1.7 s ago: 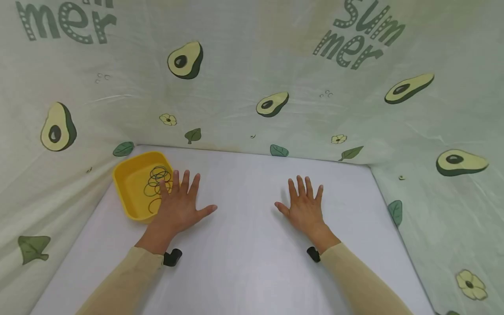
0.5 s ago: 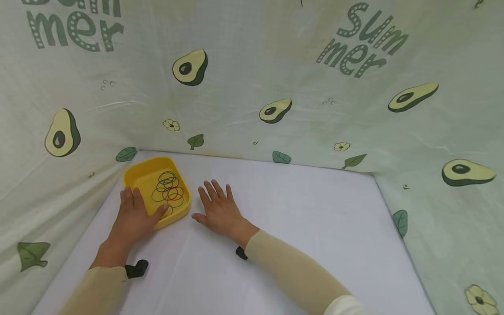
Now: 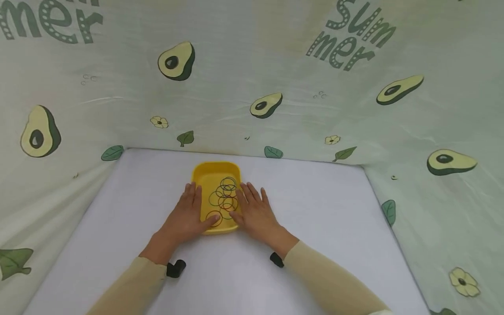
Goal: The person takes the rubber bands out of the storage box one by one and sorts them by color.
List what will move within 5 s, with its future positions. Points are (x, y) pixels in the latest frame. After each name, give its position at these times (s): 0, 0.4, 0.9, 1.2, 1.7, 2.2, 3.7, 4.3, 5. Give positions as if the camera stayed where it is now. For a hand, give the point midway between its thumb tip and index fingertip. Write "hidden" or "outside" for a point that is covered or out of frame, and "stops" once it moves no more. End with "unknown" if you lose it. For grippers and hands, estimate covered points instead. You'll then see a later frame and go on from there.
yellow plastic storage box: (217, 197) (238, 201) stops
red rubber band: (213, 219) (213, 219) (213, 219) (213, 219) (213, 219) (213, 219) (223, 213) (253, 196) (275, 184)
left hand: (207, 203) (227, 209) (219, 217) stops
right hand: (234, 203) (257, 205) (256, 208) unknown

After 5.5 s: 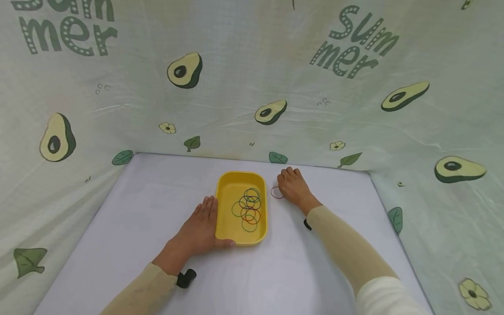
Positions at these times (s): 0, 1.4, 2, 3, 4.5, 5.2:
red rubber band: (249, 203) hidden (243, 201) (247, 202) (293, 191) (293, 193)
right hand: (285, 182) (239, 212) (240, 197) (250, 191) (305, 187) (285, 179)

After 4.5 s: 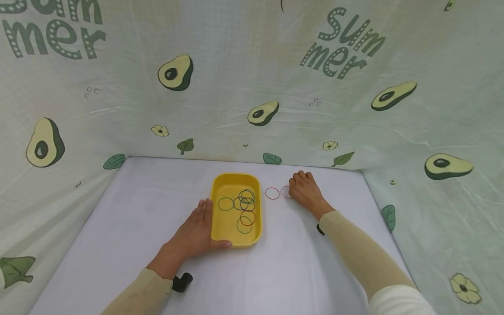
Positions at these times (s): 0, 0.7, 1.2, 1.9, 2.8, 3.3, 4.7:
red rubber band: (247, 218) (247, 218) (247, 218) (247, 218) (236, 218) (228, 218) (295, 186)
right hand: (299, 187) (279, 180) (238, 203) (228, 213) (229, 216) (227, 207) (305, 180)

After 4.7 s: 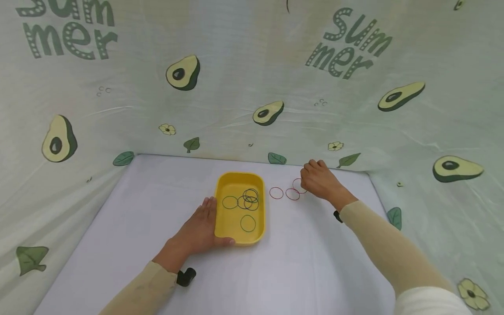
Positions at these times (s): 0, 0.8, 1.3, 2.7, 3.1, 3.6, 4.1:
red rubber band: (299, 186) (311, 195) stops
right hand: (310, 180) (322, 190) (306, 184) (222, 197) (222, 198) (224, 201) (238, 192)

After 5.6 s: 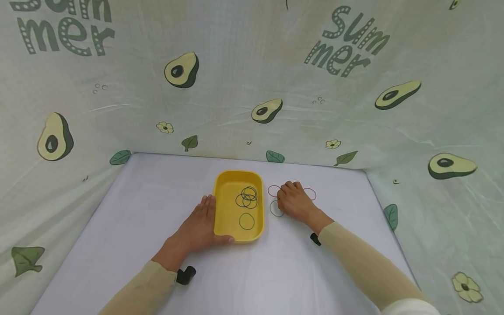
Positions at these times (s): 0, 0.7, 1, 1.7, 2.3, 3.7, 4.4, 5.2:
green rubber band: (247, 221) (247, 221) (247, 221) (247, 221) (238, 221) (228, 219) (248, 196) (291, 205)
right hand: (283, 201) (281, 199) (269, 191) (231, 211) (229, 212) (230, 208) (253, 192) (300, 199)

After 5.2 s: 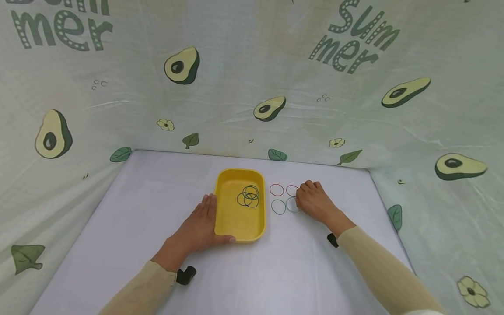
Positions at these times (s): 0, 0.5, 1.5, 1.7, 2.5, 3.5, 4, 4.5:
dark green rubber band: (250, 192) (250, 192) (250, 192) (250, 192) (250, 192) (240, 202) stops
right hand: (303, 199) (307, 203) (247, 186) (243, 187) (241, 183) (232, 196) (231, 199) (235, 193)

